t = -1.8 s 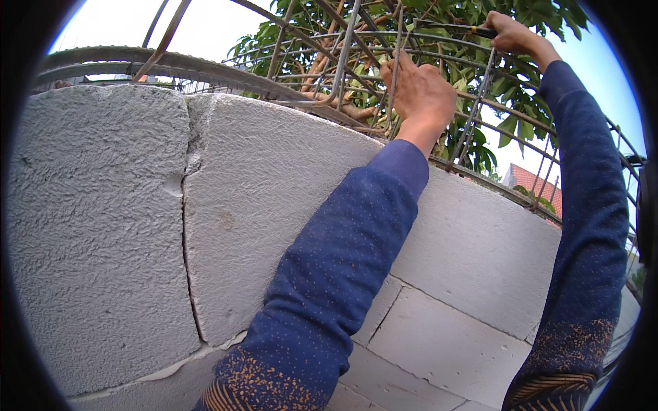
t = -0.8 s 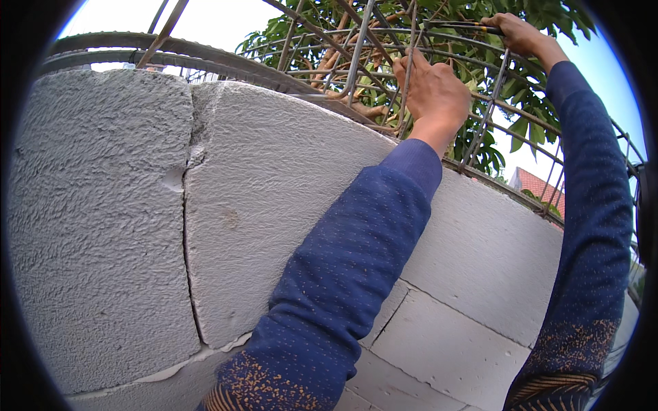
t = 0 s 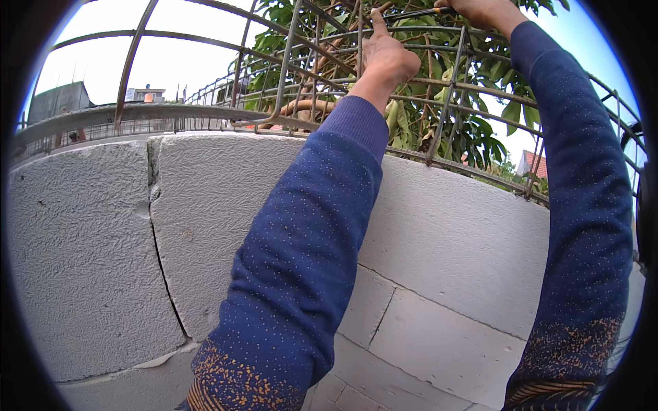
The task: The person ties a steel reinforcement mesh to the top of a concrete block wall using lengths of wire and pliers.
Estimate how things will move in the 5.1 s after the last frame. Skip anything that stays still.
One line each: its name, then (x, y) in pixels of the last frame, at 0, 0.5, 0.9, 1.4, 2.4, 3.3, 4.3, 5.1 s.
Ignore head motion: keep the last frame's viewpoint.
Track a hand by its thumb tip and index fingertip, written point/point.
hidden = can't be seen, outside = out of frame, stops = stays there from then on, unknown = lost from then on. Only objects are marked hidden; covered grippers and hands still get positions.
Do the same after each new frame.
metal pliers with yellow-black handles: (430, 11) (420, 29) (426, 26) (436, 30) (432, 30) (426, 16) (426, 3) (430, 8)
left hand: (403, 62)/(365, 18) (385, 52)/(361, 16) (381, 43)/(365, 18) (395, 53)/(364, 18) (392, 53)/(367, 19) (410, 70)/(373, 41) (412, 70)/(374, 43) (414, 71)/(379, 44)
right hand: (456, 18)/(441, 14) (456, 14)/(446, 7) (451, 8)/(450, 1) (446, 9)/outside (441, 2)/outside (459, 34)/(454, 26) (443, 3)/outside (460, 9)/(463, 8)

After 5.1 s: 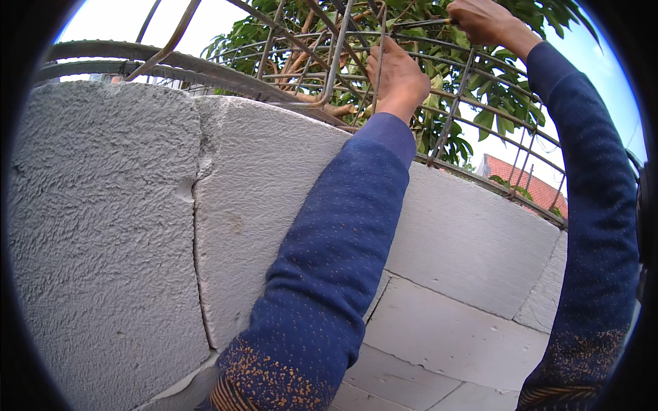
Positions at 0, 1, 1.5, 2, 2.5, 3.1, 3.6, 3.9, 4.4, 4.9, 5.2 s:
metal pliers with yellow-black handles: (442, 22) (441, 35) (443, 32) (439, 16) (441, 17) (436, 13) (432, 32) (446, 27) (428, 21) (433, 34) (428, 15)
right hand: (470, 28)/(474, 27) (457, 47)/(455, 33) (448, 46)/(459, 28) (456, 26)/(459, 16) (457, 31)/(464, 22) (448, 26)/(456, 12) (456, 33)/(447, 27) (469, 39)/(459, 22) (460, 50)/(458, 30) (462, 43)/(447, 31) (457, 28)/(449, 13)

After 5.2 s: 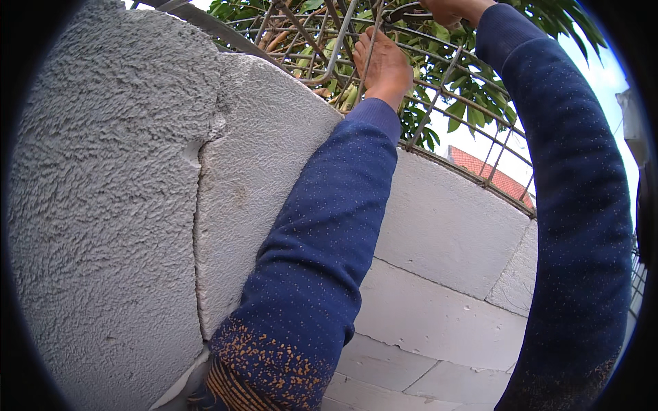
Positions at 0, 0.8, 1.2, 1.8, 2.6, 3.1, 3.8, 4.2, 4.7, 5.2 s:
metal pliers with yellow-black handles: (419, 10) (414, 4) (428, 10) (467, 43) (486, 43) (494, 55) hidden hidden hidden hidden
left hand: (393, 58)/(376, 35) (386, 51)/(372, 33) (388, 55)/(371, 32) (388, 57)/(365, 29) (369, 39)/(362, 13) (358, 47)/(362, 32) (353, 2)/(351, 0) outside (362, 10)/(355, 8) (345, 6)/(339, 2)
right hand: (446, 26)/(441, 11) outside (445, 14)/(451, 11) (498, 60)/(486, 46) (498, 67)/(493, 59) (499, 69)/(493, 62) (508, 74)/(501, 65) (500, 63)/(494, 58) (504, 68)/(495, 61) (506, 66)/(498, 62)

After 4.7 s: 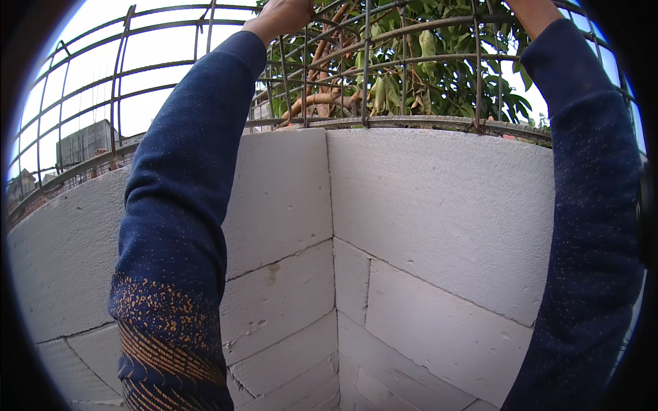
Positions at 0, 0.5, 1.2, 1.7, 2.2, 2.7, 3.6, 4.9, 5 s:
left hand: (308, 11)/(305, 13) (302, 15)/(297, 15) (303, 14)/(308, 6) (320, 7)/(313, 3) (304, 9)/(307, 10) (290, 10)/(287, 5) (317, 8)/(317, 8) (329, 8)/(321, 6) outside

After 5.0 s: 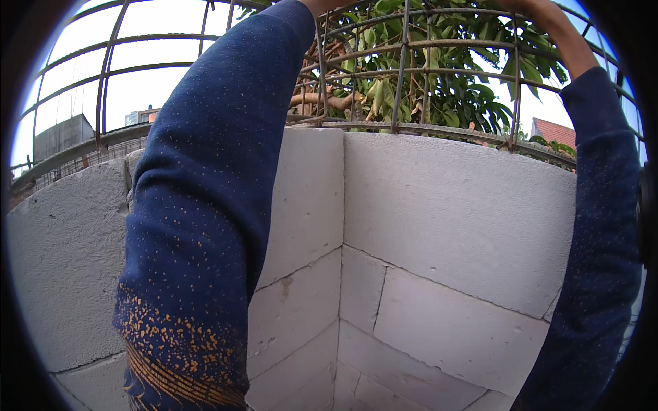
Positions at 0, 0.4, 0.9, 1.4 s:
left hand: outside (358, 6)/(356, 15) (387, 6)/(385, 16) outside

